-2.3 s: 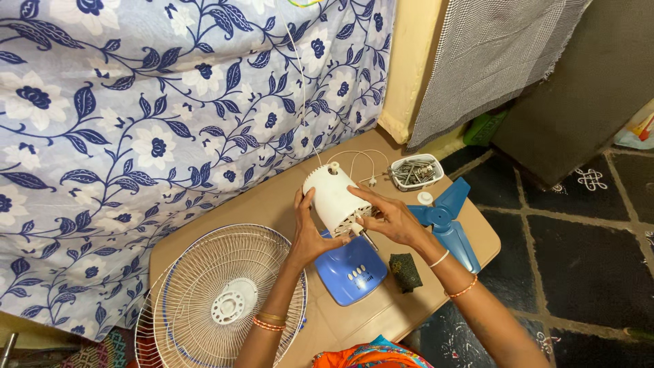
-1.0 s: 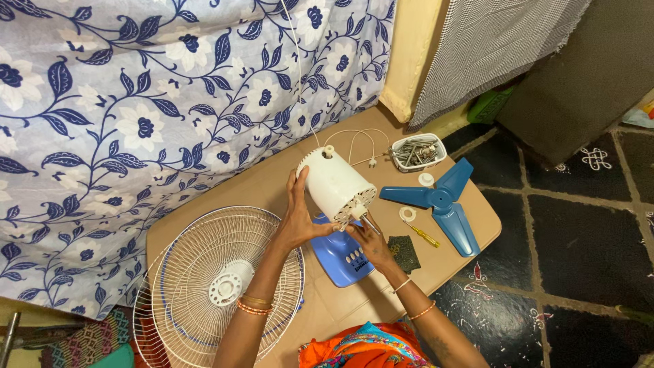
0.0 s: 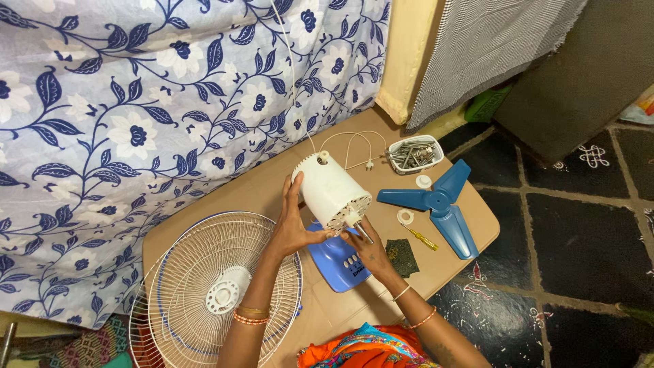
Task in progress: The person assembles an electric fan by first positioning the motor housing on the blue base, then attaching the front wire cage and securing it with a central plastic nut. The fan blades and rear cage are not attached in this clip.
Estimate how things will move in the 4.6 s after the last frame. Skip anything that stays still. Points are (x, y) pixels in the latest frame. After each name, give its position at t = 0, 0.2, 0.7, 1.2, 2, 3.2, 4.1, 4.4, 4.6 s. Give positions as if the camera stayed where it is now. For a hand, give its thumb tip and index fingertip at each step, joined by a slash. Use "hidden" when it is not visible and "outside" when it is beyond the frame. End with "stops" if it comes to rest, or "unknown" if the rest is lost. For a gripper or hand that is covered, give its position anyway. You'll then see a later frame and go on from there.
dark green scrub pad: (402, 257) (402, 257) (402, 257) (402, 257) (402, 257) (397, 250) (334, 270) (335, 274) (340, 272)
left hand: (331, 237)/(297, 173) (329, 239)/(294, 175) (327, 238)/(294, 174) (327, 239)/(293, 173) (332, 222)/(291, 160) (339, 314)/(325, 285) (345, 299)/(315, 266) stops
right hand: (347, 234)/(348, 219) (352, 230)/(356, 210) (351, 223)/(350, 216) (352, 223)/(351, 216) (349, 209)/(343, 185) (385, 273)/(390, 249) (341, 291)/(330, 277) (349, 294)/(336, 281) (354, 293)/(339, 277)

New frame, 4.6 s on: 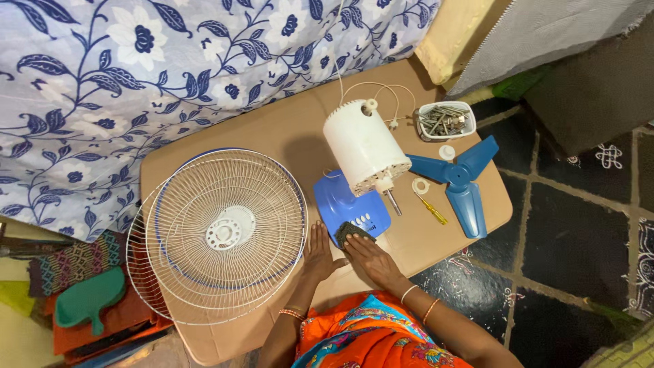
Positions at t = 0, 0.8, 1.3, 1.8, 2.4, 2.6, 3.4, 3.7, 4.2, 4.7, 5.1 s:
dark green scrub pad: (350, 235) (324, 193) (363, 205) hidden hidden hidden (363, 195) (339, 212) (382, 205) (380, 214) (378, 222)
right hand: (359, 258)/(347, 240) (328, 211)/(317, 196) (376, 218)/(362, 204) (381, 161)/(374, 147) (377, 155)/(367, 141) (387, 178)/(375, 165) (376, 201)/(362, 189) (344, 221)/(337, 218) (392, 208)/(382, 201) (376, 177)/(368, 169) (390, 239)/(376, 222)

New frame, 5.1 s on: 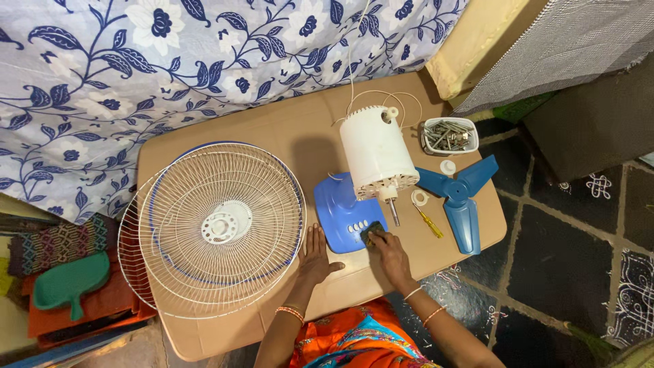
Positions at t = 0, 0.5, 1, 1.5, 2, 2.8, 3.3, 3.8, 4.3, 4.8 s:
dark green scrub pad: (372, 234) (316, 216) (317, 231) (385, 246) (306, 278) (285, 320) (441, 272) (403, 198) (438, 263) (427, 242)
left hand: (346, 265)/(318, 227) (341, 273)/(323, 243) (312, 297)/(310, 296) (251, 308)/(252, 302) (181, 323)/(200, 306) (176, 325)/(195, 300) (169, 334)/(180, 310) (170, 300)/(176, 287) (171, 288)/(168, 284) (184, 300)/(169, 295)
right hand: (384, 252)/(371, 234) (323, 223)/(321, 218) (320, 244)/(315, 234) (401, 255)/(388, 247) (318, 286)/(313, 278) (293, 327)/(280, 321) (442, 274)/(443, 276) (406, 210)/(400, 195) (436, 266)/(435, 265) (438, 261)/(437, 243)

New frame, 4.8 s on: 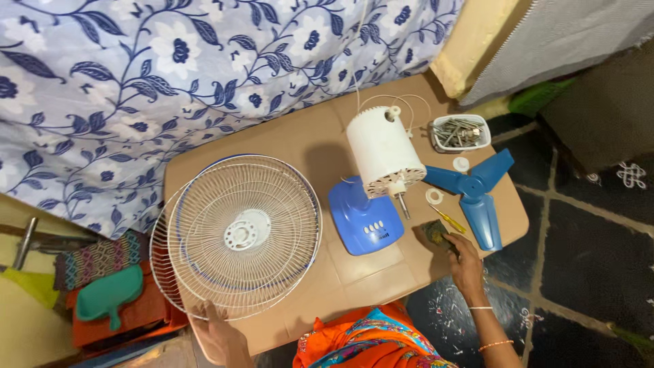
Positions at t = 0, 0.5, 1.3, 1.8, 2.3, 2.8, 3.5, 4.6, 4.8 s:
dark green scrub pad: (435, 234) (425, 259) stops
white wire fan cage with open hub: (237, 236) (235, 241) (206, 249) (223, 250) (334, 218) (393, 206) (391, 210) (378, 197) (379, 194)
left hand: (207, 308)/(193, 305) (211, 306)/(198, 309) (138, 358)/(141, 338) (104, 363)/(114, 329) (170, 267)/(181, 240) (267, 224)/(263, 198) (277, 224)/(272, 204) (265, 208)/(259, 191) (266, 196)/(262, 178)
right hand: (451, 254)/(448, 236) (397, 276)/(393, 251) (365, 272)/(357, 256) (380, 255)/(386, 210) (484, 224)/(484, 186) (526, 227)/(508, 208) (513, 228)/(499, 209) (496, 220)/(484, 200) (495, 221)/(485, 201)

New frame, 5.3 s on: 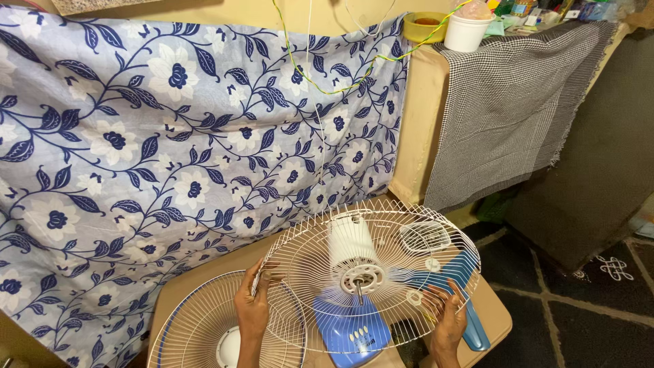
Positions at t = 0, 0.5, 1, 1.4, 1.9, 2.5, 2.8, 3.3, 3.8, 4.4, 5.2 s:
left hand: (268, 274)/(266, 259) (268, 273)/(266, 259) (270, 271)/(267, 256) (272, 271)/(270, 257) (273, 270)/(271, 256) (280, 297)/(273, 273) (284, 303)/(275, 278) (280, 308)/(277, 277) (279, 307)/(275, 278) (283, 312)/(278, 283) (281, 312)/(276, 284)
right hand: (455, 295)/(449, 282) (449, 289)/(444, 276) (450, 292)/(443, 278) (447, 291)/(441, 277) (448, 290)/(441, 277) (445, 268)/(440, 259) (443, 265)/(438, 256) (441, 275)/(433, 266) (441, 270)/(435, 263) stops

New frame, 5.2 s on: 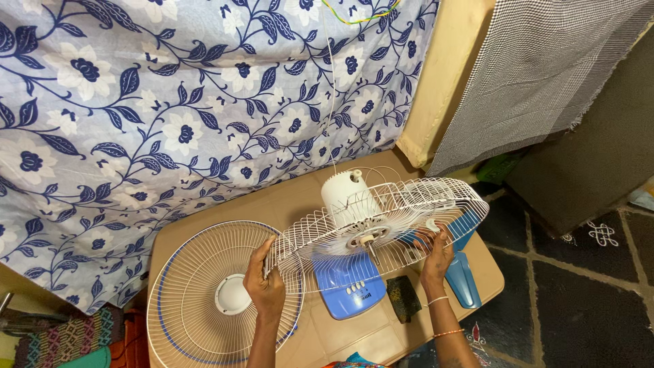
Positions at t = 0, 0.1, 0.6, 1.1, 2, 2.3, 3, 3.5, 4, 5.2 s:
left hand: (275, 267)/(270, 240) (274, 268)/(270, 240) (271, 270)/(267, 242) (271, 262)/(268, 234) (265, 257)/(257, 241) (266, 256)/(260, 238) (268, 253)/(264, 229) (268, 237)/(265, 215) (267, 234)/(264, 214) (275, 251)/(269, 228)
right hand: (444, 231)/(436, 224) (443, 231)/(436, 223) (443, 235)/(435, 224) (443, 236)/(435, 227) (448, 234)/(440, 225) (446, 237)/(438, 227) (447, 241)/(438, 230) (444, 241)/(437, 231) (416, 255)/(457, 247) (359, 251)/(370, 229)

